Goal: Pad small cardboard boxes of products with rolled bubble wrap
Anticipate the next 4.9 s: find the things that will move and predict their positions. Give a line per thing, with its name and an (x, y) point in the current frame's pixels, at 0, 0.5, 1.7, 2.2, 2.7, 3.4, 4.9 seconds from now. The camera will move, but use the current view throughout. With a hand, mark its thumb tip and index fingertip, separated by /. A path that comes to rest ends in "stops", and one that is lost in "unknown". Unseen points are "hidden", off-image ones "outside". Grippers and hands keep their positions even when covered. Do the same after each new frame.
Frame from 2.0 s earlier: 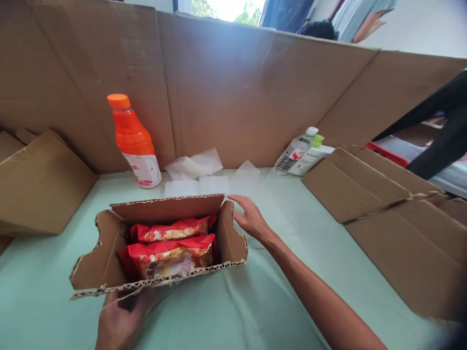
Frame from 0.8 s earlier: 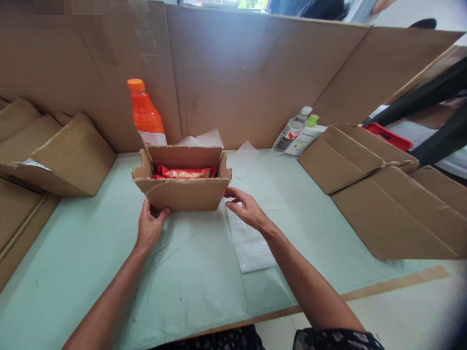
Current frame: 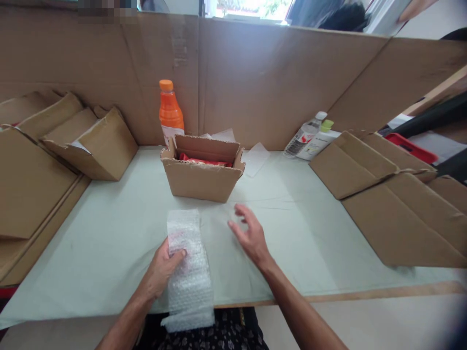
cardboard box with two red snack bags: (203, 170) (204, 170) (213, 170) stops
bubble wrap strip: (188, 267) (185, 264) (201, 256) (201, 257) (202, 250) (195, 256) (195, 244)
left hand: (188, 247)/(187, 236) (182, 188)/(174, 175) (186, 249)/(191, 242) (190, 257)/(195, 246) (189, 266)/(195, 259) (179, 259)/(190, 254) (184, 267)/(189, 256)
right hand: (229, 224)/(232, 211) (227, 194)/(231, 183) (197, 232)/(198, 223) (197, 234)/(200, 221) (224, 307)/(207, 285) (208, 282)/(201, 270) (210, 270)/(204, 255)

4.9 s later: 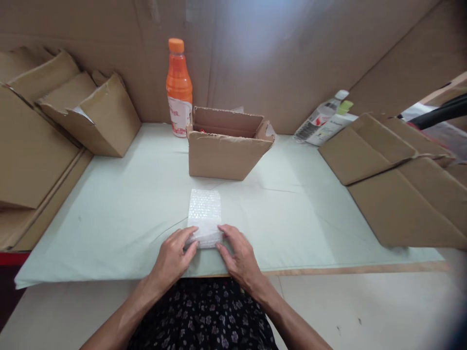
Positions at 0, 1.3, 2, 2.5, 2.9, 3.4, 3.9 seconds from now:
cardboard box with two red snack bags: (226, 146) (226, 146) (226, 146) (232, 146) (231, 145) (230, 150) (211, 162)
bubble wrap strip: (205, 220) (197, 243) (291, 144) (227, 156) (219, 159) (226, 155) (226, 155)
left hand: (195, 240)/(199, 230) (191, 239)/(181, 218) (205, 150)/(215, 146) (204, 158)/(214, 156) (205, 154)/(215, 150) (193, 165)/(185, 151) (181, 198)/(169, 188)
right hand: (221, 243)/(215, 229) (208, 247)/(205, 230) (295, 146)/(291, 140) (240, 149)/(239, 151) (231, 151)/(233, 157) (262, 168)/(262, 166) (230, 176)/(231, 178)

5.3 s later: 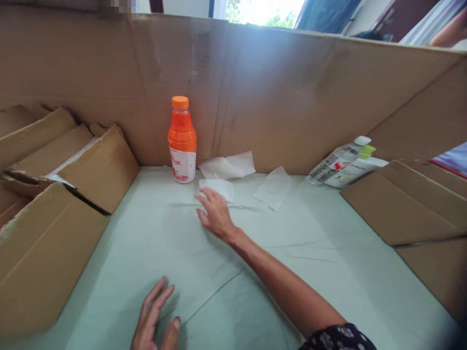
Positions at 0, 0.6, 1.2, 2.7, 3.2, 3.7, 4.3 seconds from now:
cardboard box with mixed snack bags: (400, 202) (400, 202) (438, 210) (178, 260) (182, 266) (198, 250) (236, 210)
bubble wrap strip: (217, 189) (244, 195) (243, 194) (243, 194) (258, 197) (354, 272) (354, 272)
right hand: (196, 212)/(192, 199) (244, 203)/(241, 196) (465, 211)/outside (267, 242)/(256, 229) (283, 202)/(281, 203) (374, 320)/(381, 296) (260, 245)/(260, 229)

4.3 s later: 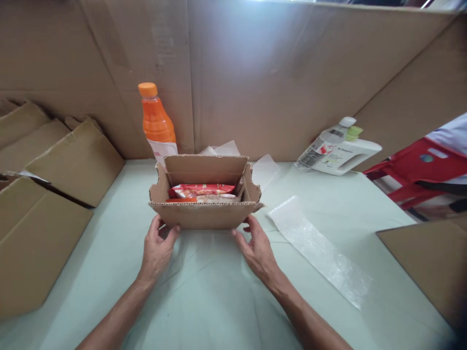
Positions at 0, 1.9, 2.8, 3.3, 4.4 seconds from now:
bubble wrap strip: (321, 251) (202, 333) (201, 300) (204, 314) outside
left hand: (178, 223)/(171, 215) outside outside/(199, 336) (192, 330)/(201, 314) outside/(173, 302)
right hand: (235, 230)/(238, 215) (202, 272)/(197, 253) (223, 318)/(231, 280) outside/(216, 328) outside/(199, 323)

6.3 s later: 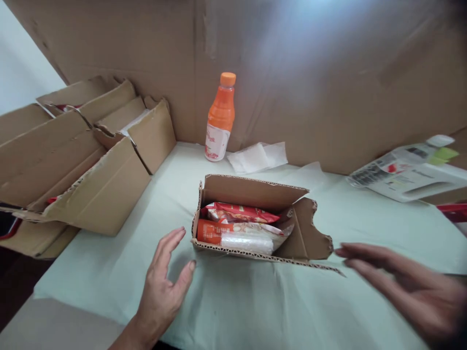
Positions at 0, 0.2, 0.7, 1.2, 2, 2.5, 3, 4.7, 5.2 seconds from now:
cardboard box with mixed snack bags: (255, 224) (252, 223) (205, 204) (171, 144) (166, 142) stops
bubble wrap strip: hidden hidden hidden hidden hidden hidden hidden (255, 156) (290, 178)
left hand: (189, 259)/(185, 232) (203, 253)/(193, 228) (187, 262)/(169, 235) (184, 187)/(171, 175) (204, 222)/(198, 205) (216, 252)/(215, 239) (227, 259)/(225, 238) unknown
right hand: (329, 265)/(325, 252) (283, 265)/(287, 263) (236, 220)/(237, 208) (186, 179)/(186, 162) unknown

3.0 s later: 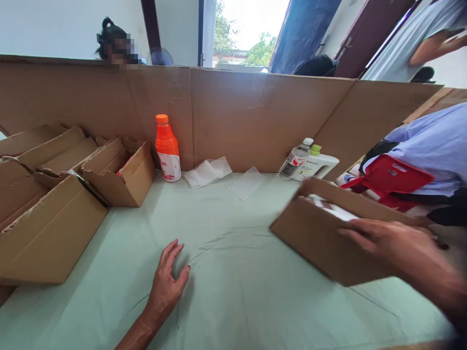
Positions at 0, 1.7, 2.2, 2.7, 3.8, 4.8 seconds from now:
cardboard box with white product carton: (343, 231) hidden hidden (197, 213) (206, 186) (206, 186)
bubble wrap strip: hidden (200, 170) (229, 182) (255, 207) (255, 207) (199, 276)
right hand: (315, 225)/(323, 232) (219, 162)/(219, 162) (242, 182)/(248, 188) (234, 238)/(233, 216) (248, 203)/(247, 199) (260, 254)/(257, 243)

